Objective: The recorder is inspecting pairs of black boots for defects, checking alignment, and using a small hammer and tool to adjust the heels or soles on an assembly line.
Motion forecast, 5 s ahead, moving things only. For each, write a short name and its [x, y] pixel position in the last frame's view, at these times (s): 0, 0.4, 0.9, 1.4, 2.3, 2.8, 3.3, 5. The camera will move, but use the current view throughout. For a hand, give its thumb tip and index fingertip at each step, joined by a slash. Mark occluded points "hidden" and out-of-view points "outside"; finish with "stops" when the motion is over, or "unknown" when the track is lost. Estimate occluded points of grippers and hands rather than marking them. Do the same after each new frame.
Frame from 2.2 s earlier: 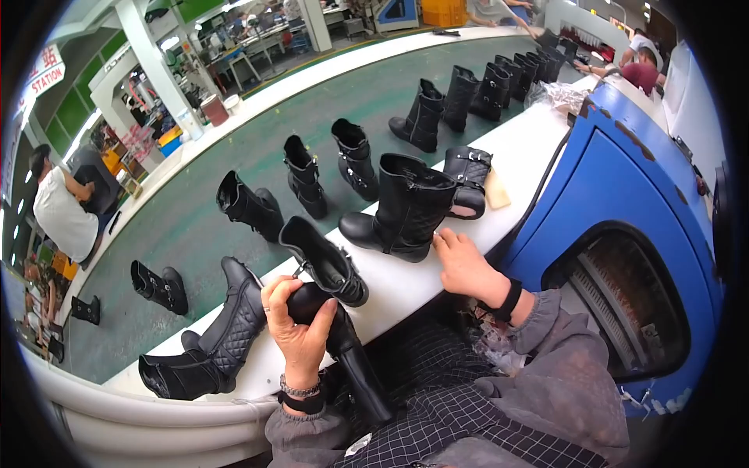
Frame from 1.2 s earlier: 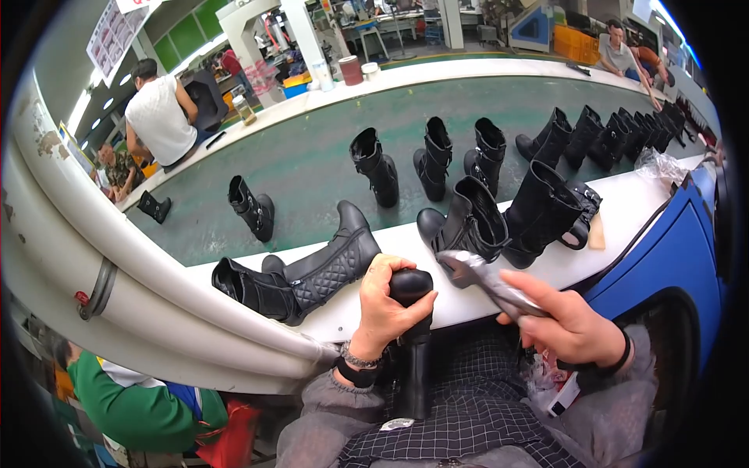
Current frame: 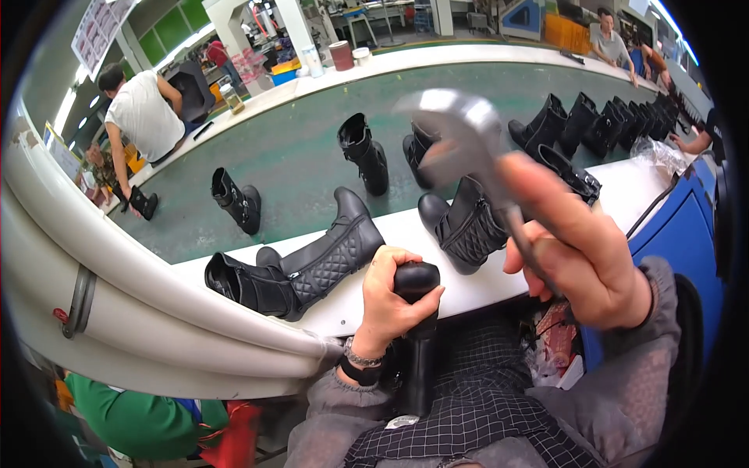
metal hammer pliers: [491, 187] [508, 183] [477, 254] [523, 232] [567, 258] stops
black buckled boot: [417, 328] [419, 330] [416, 330] [413, 323] [441, 257] [449, 255] [469, 240] [405, 225]
black buckled boot: [462, 228] [462, 228] [462, 228] [462, 228] [462, 228] [462, 228] [519, 203] [463, 217]
left hand: [436, 286]/[415, 261] [438, 290]/[419, 263] [442, 294]/[419, 264] [421, 295]/[397, 255] [390, 247]/[373, 255] [397, 270]/[372, 262] [458, 290]/[443, 223] [369, 210]/[423, 212]
right hand: [519, 273]/[477, 213] [520, 267]/[481, 187] [506, 276]/[470, 240] [553, 278]/[543, 228] [508, 279]/[524, 239] [494, 260]/[537, 213] [509, 273]/[495, 236] [505, 237]/[471, 215]

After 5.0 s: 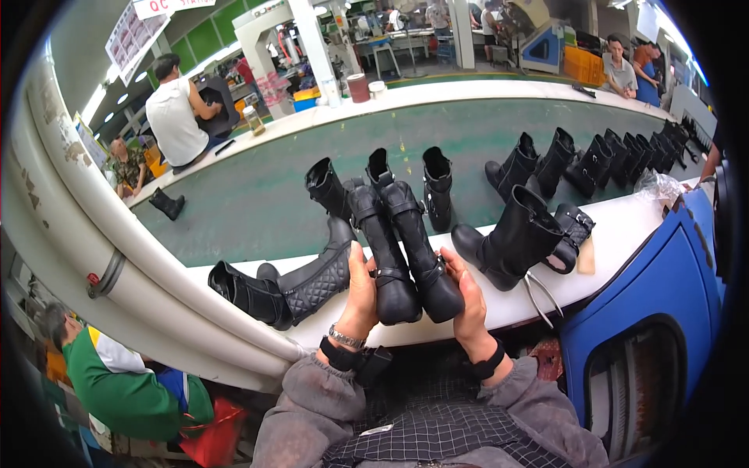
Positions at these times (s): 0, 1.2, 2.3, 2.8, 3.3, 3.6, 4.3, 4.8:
black buckled boot: [380, 255] [378, 275] [410, 285] [399, 272] [285, 206] [238, 195] [242, 226] [242, 226]
black buckled boot: [421, 252] [417, 272] [456, 276] [421, 253] [356, 194] [266, 198] [268, 205] [268, 205]
left hand: [349, 239]/[399, 245] [346, 261]/[391, 264] [400, 291]/[403, 260] [405, 306]/[388, 274] [370, 306]/[359, 296] [368, 308]/[361, 302] [372, 311]/[367, 307] [371, 310]/[366, 308]
right hand: [468, 272]/[442, 251] [454, 305]/[438, 269] [459, 303]/[456, 279] [404, 282]/[431, 235] [311, 141]/[316, 128] [248, 171]/[262, 155] [300, 210]/[295, 178] [331, 192]/[335, 180]

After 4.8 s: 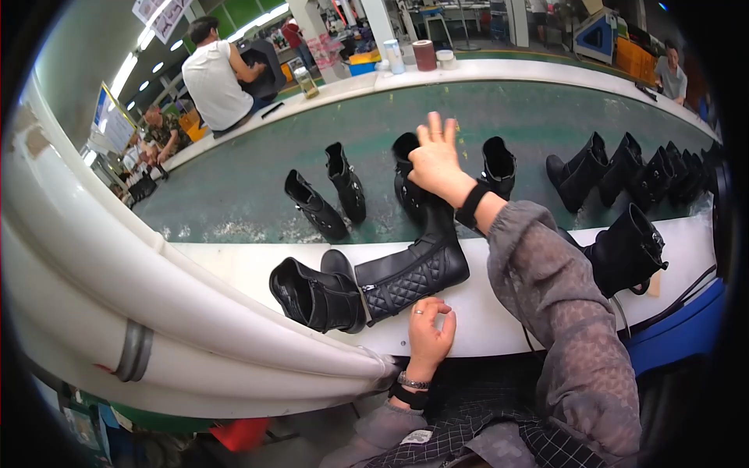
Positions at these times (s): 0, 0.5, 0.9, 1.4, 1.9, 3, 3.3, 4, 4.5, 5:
black buckled boot: [408, 175] [409, 176] [437, 137] [560, 312] [541, 338] [479, 336] [483, 335] [479, 341] [516, 363] [510, 374]
black buckled boot: [439, 205] [443, 172] [476, 140] [579, 293] [589, 294] [569, 327] [568, 327] [569, 327] [560, 356] [529, 364]
left hand: [451, 314]/[446, 310] [454, 313]/[447, 308] [455, 312]/[442, 294] [449, 316]/[440, 302] [531, 373]/[509, 328] [472, 354]/[468, 333] [474, 355]/[475, 334] [479, 364]/[470, 336] [516, 391]/[518, 367] [514, 404]/[517, 378]
right hand: [413, 173]/[418, 160] [416, 155]/[429, 147] [455, 86]/[466, 89] [557, 229]/[573, 223] [593, 399]/[641, 323] [566, 350]/[562, 330] [559, 354]/[564, 330] [561, 357]/[567, 331] [540, 374]/[566, 341] [525, 388]/[561, 369]

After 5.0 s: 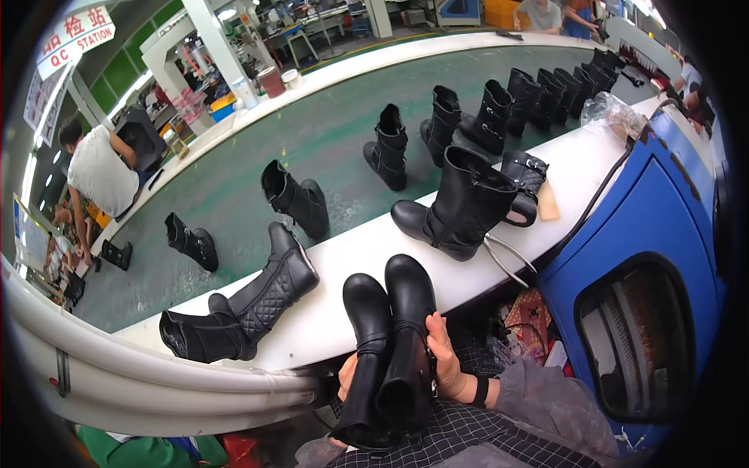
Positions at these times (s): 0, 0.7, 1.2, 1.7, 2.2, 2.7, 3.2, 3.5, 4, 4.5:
metal hammer pliers: [506, 257] [506, 257] [506, 257] [506, 257] [506, 257] [506, 257] [499, 251] [518, 272] [455, 264] [474, 209]
black buckled boot: [365, 357] [306, 294] stops
black buckled boot: [408, 339] [373, 358] [388, 361] [408, 364] [415, 348] [413, 339] [413, 329] [416, 329] [412, 337] [410, 337]
left hand: [402, 380]/[391, 357] [306, 318]/[294, 304] [380, 379]/[388, 376] [416, 395]/[396, 375] [429, 380]/[399, 357] [426, 324]/[384, 278] [424, 283]/[394, 260] [427, 285]/[397, 260] [427, 296]/[399, 268] [423, 298]/[395, 271]
right hand: [407, 363]/[427, 337] [394, 370]/[392, 366] [414, 377]/[410, 367] [417, 377]/[432, 338] [427, 365]/[443, 310] [423, 350]/[435, 300] [517, 288]/[510, 258] [531, 304]/[526, 272] [527, 298]/[489, 252] [534, 257]/[497, 194]

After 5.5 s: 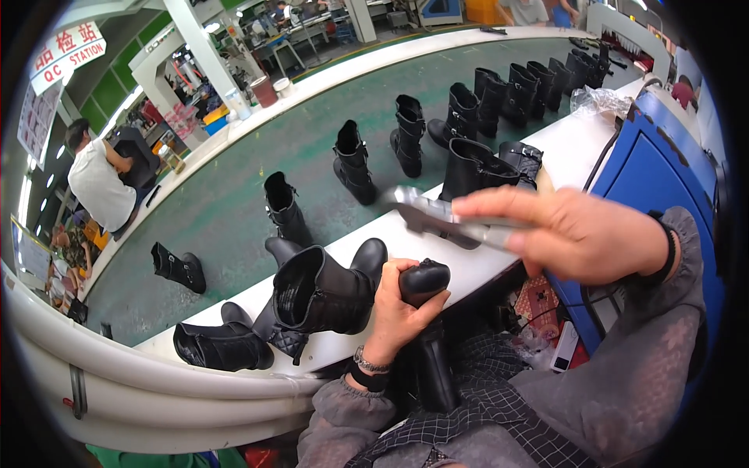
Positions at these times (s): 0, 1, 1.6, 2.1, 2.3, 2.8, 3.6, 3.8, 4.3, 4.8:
metal hammer pliers: [456, 222] [468, 242] [546, 241] [534, 238] [529, 237] [514, 234] stops
black buckled boot: [325, 290] [325, 290] [325, 290] [325, 290] [325, 290] [325, 295] [325, 253] [233, 211] [213, 250] [213, 250]
black buckled boot: [429, 332] [432, 334] [424, 294] [464, 247] [459, 247] [386, 275] [373, 218] [290, 195] [234, 227] [233, 220]
black buckled boot: [286, 209] [286, 209] [286, 209] [286, 209] [286, 209] [286, 209] [286, 209] [286, 209] [286, 209] [309, 228]
left hand: [443, 293]/[415, 266] [447, 296]/[421, 270] [399, 235]/[389, 232] [414, 239]/[384, 235] [419, 265]/[387, 247] [383, 324]/[333, 298] [334, 315]/[316, 307] [342, 318]/[331, 311] stops
right hand: [521, 243]/[470, 208] [534, 260]/[486, 236] [560, 260]/[552, 234] [512, 263]/[505, 242] [488, 295]/[492, 246] [423, 321]/[417, 250] [326, 190]/[330, 176] [230, 149]/[245, 139] [235, 234]/[241, 215] [327, 230]/[349, 226]

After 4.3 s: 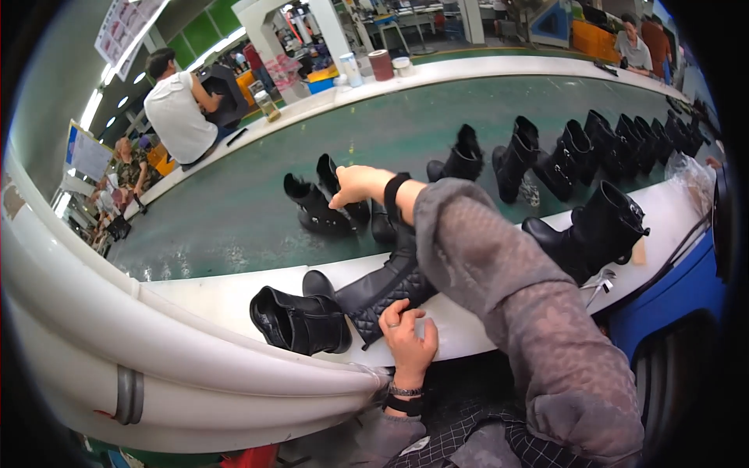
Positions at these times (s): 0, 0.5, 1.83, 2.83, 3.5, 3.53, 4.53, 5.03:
black buckled boot: [384, 222] [410, 215] [496, 306] [427, 329] [442, 334] [442, 334] [453, 358] [496, 356]
black buckled boot: [459, 158] [459, 158] [546, 283] [571, 306] [566, 309] [566, 309] [535, 342] [560, 343]
left hand: [428, 320]/[422, 313] [432, 320]/[422, 310] [430, 322]/[420, 308] [465, 349]/[454, 333] [475, 358]/[465, 333] [475, 358]/[465, 333] [489, 362]/[461, 346] [496, 360]/[494, 355]
right hand: [339, 200]/[348, 182] [435, 224]/[454, 227] [530, 301]/[549, 303] [546, 323]/[549, 298] [548, 335]/[546, 313] [548, 335]/[547, 312] [536, 330]/[514, 339] [527, 348]/[537, 323]

